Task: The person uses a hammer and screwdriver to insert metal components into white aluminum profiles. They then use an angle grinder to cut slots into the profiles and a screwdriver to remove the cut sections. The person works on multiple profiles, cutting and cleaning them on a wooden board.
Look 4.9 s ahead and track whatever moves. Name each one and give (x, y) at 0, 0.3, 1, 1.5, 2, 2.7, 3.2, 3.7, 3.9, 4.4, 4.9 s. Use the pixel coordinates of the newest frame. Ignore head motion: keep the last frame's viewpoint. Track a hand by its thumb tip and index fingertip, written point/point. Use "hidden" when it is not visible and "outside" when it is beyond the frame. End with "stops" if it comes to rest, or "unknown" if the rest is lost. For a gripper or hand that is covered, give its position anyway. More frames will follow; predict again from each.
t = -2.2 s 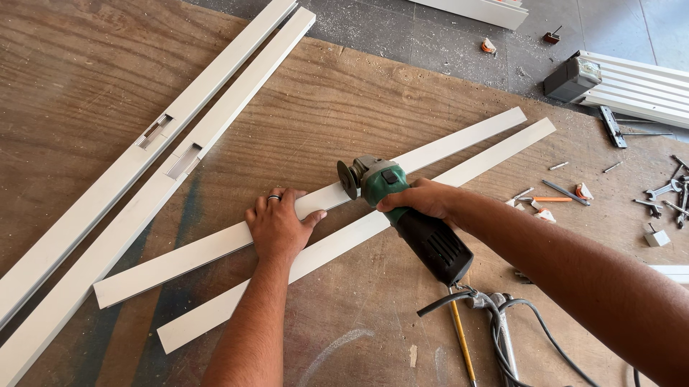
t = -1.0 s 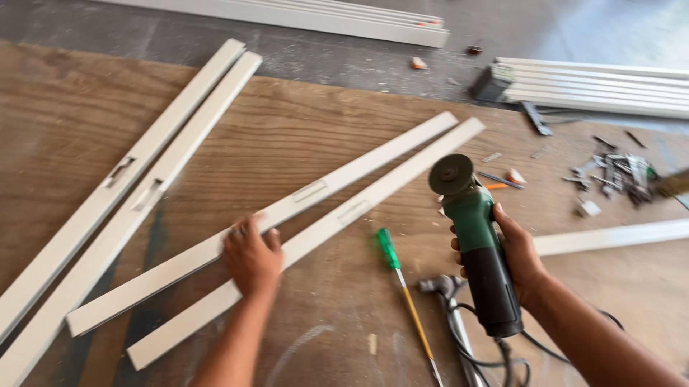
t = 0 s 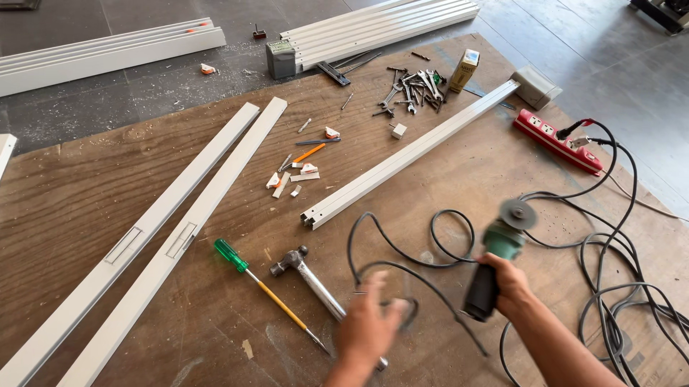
green and black angle grinder: (497, 258) (534, 283) (512, 301) hidden hidden hidden hidden hidden hidden hidden hidden
green-handled yellow screwdriver: (269, 293) (269, 293) (214, 276) (120, 193) (121, 165) (126, 163) (70, 163) (91, 180) (60, 167) outside outside
left hand: (402, 301)/(382, 275) (286, 287)/(264, 282) (232, 273)/(222, 272) (129, 183)/(113, 175) (119, 156)/(110, 153) (126, 158)/(111, 149) (119, 158)/(103, 150) (121, 170)/(112, 161) (104, 163)/(97, 157) (28, 189)/(19, 183) (33, 184)/(24, 177)
right hand: (480, 258)/(481, 262) (516, 278)/(524, 287) (353, 270)/(359, 240) (185, 222)/(185, 218) (177, 221)/(181, 215) (184, 220)/(193, 222) (166, 153)/(143, 142) outside outside outside/(9, 125) outside/(27, 130)

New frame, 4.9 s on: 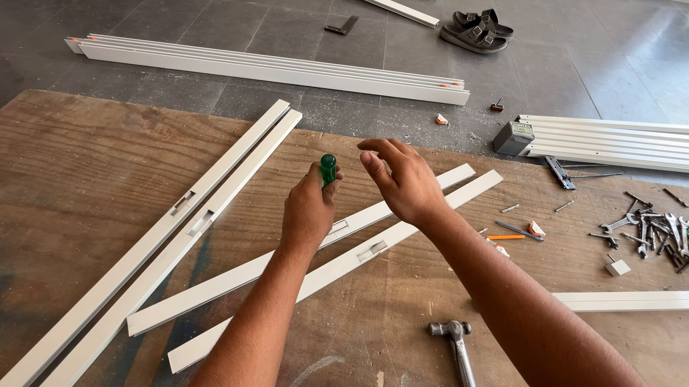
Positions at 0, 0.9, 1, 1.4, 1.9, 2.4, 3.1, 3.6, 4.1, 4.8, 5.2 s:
green-handled yellow screwdriver: (328, 181) (351, 195) (387, 225) (438, 307) (478, 333) (503, 343) (479, 296) (468, 259) (431, 222) (434, 224) (462, 250)
short slotted white profile: (332, 231) (332, 231) (332, 231) (332, 231) (317, 241) (325, 244) stops
short slotted white profile: (353, 259) (353, 259) (353, 259) (353, 259) (401, 301) (400, 329) (394, 301) (385, 292) stops
left hand: (338, 181)/(334, 172) (357, 196)/(356, 183) (365, 234)/(375, 215) (370, 321)/(369, 292) (365, 360)/(338, 336) outside (404, 338)/(366, 311) (373, 324)/(354, 309) (375, 320)/(360, 319) stops
right hand: (363, 154)/(364, 147) (331, 147)/(337, 155) (373, 181)/(371, 212) (449, 313)/(438, 308) (468, 329)/(468, 329) (486, 333)/(481, 324) (456, 299)/(458, 290) (445, 270)/(444, 269) (422, 245)/(423, 244) (419, 244)/(428, 242) (439, 259)/(451, 264)

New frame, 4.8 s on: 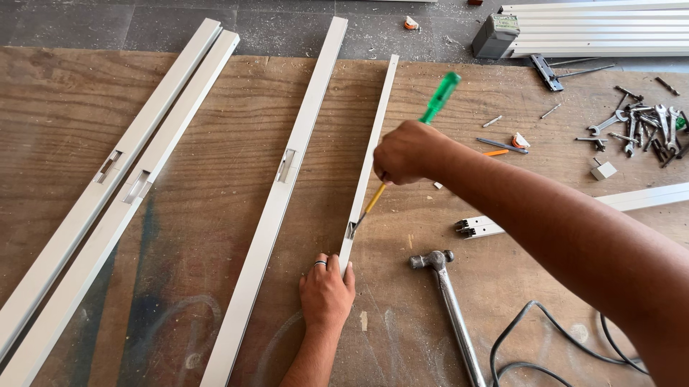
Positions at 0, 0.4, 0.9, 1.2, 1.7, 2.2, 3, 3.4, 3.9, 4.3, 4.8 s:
green-handled yellow screwdriver: (404, 155) (435, 180) (444, 209) (419, 168) (429, 198) (392, 230) (379, 215) (470, 189) (446, 235) (424, 190) (373, 143)
short slotted white profile: (280, 189) (280, 189) (280, 189) (280, 189) (280, 189) (280, 189) (280, 189) (280, 189) (282, 192) (286, 224) (286, 226)
short slotted white profile: (349, 236) (349, 235) (350, 239) (351, 237) (352, 235) (358, 246) (366, 245) (371, 250) stops
left hand: (347, 266)/(333, 262) (349, 265)/(335, 260) (347, 265)/(334, 260) (349, 265)/(334, 260) (351, 265)/(337, 259) (364, 278)/(336, 255) (365, 286)/(341, 258) (340, 269)/(315, 248) (262, 256)/(237, 241) (248, 280)/(235, 262) (272, 262)/(258, 249)
right hand: (389, 179)/(399, 176) (412, 193)/(425, 197) (414, 223)/(419, 218) (401, 184)/(406, 188) (401, 219)/(402, 215) (373, 255)/(387, 233) (372, 219)/(383, 219) (441, 177)/(441, 185) (432, 229)/(432, 219) (404, 199)/(387, 187) (358, 175)/(353, 167)

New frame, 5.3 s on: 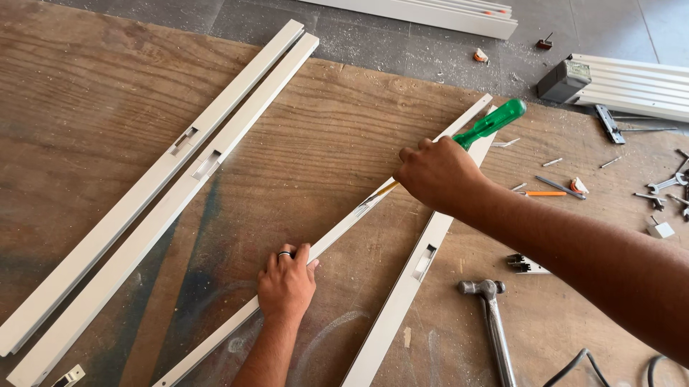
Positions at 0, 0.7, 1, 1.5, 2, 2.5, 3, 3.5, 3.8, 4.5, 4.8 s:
green-handled yellow screwdriver: (441, 156) (384, 120) (307, 99) (376, 194) (407, 165) (503, 148) (557, 250) (522, 277) (484, 253) (459, 245) (582, 246)
short slotted white profile: (339, 229) (349, 222) (346, 223) (344, 221) (348, 214) (358, 220) (412, 265) (368, 235) (288, 184) (200, 116) (194, 147)
short slotted white profile: (418, 271) (418, 271) (418, 271) (418, 271) (418, 271) (418, 271) (418, 271) (367, 238) (300, 199) (217, 134) (215, 155)
long slotted white profile: (207, 164) (207, 164) (207, 164) (207, 164) (207, 164) (207, 164) (207, 164) (207, 164) (207, 164) (174, 126) (166, 157)
long slotted white profile: (184, 141) (184, 141) (184, 141) (184, 141) (184, 141) (184, 141) (184, 141) (184, 141) (184, 141) (176, 98) (175, 127)
left hand: (313, 264)/(301, 251) (311, 271)/(304, 248) (315, 268)/(305, 250) (319, 256)/(299, 244) (321, 256)/(299, 244) (325, 259)/(303, 246) (384, 311)/(342, 270) (341, 262)/(320, 230) (281, 227)/(258, 198) (187, 176)/(156, 155) unknown
right hand: (422, 182)/(415, 180) (379, 166)/(387, 149) (318, 137)/(321, 126) (353, 220)/(372, 198) (392, 172)/(395, 183) (478, 154)/(492, 161) (513, 239)/(524, 240) (489, 260)/(497, 252) (460, 250)/(468, 245) (439, 236)/(446, 239) (578, 234)/(582, 237)

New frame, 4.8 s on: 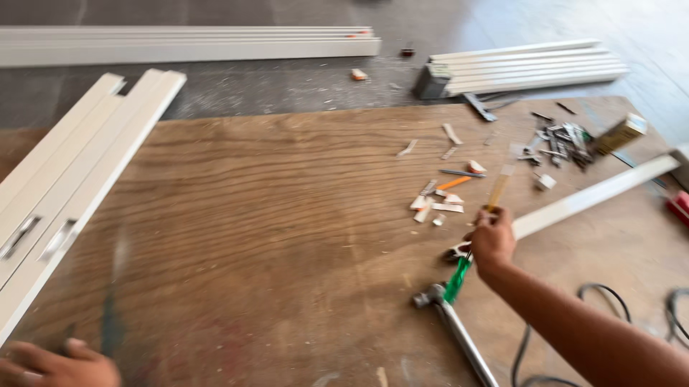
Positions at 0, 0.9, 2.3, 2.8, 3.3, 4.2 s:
green-handled yellow screwdriver: (482, 226) (585, 279) stops
pair of narrow white profiles: (581, 201) (630, 199) (346, 258) (360, 264) (357, 264) (358, 270)
right hand: (477, 212)/(482, 213) (508, 218)/(508, 231) outside/(435, 360) outside (410, 364)/(409, 343) (415, 300)/(413, 289)

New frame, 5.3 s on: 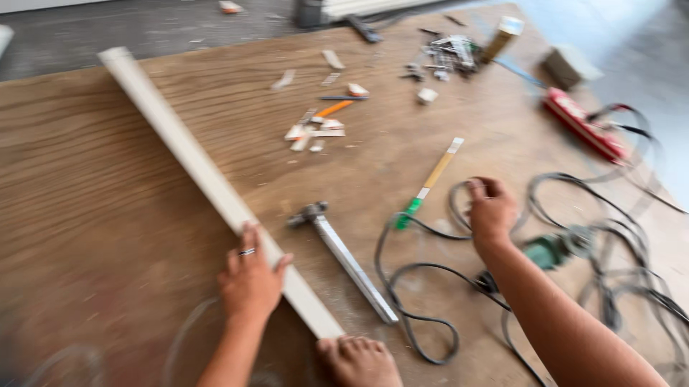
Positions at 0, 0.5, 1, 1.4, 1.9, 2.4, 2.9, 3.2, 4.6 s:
green and black angle grinder: (540, 256) (539, 258) (500, 227) (395, 241) (346, 248) (341, 252) (341, 255) (333, 250) (314, 223)
pair of narrow white profiles: (221, 196) (226, 202) stops
left hand: (288, 259)/(257, 228) (289, 255)/(257, 224) (287, 253)/(255, 220) (279, 252)/(246, 218) (280, 255)/(246, 220) (281, 251)/(247, 218) (283, 253)/(250, 220) (288, 251)/(253, 219) (319, 288)/(280, 242)
right hand: (471, 186)/(471, 186) (529, 242)/(529, 254) (482, 226)/(500, 205) (378, 247)/(399, 197) (328, 238)/(335, 201) (327, 241)/(343, 202) (327, 236)/(343, 199) (322, 225)/(326, 208) (325, 190)/(344, 179)

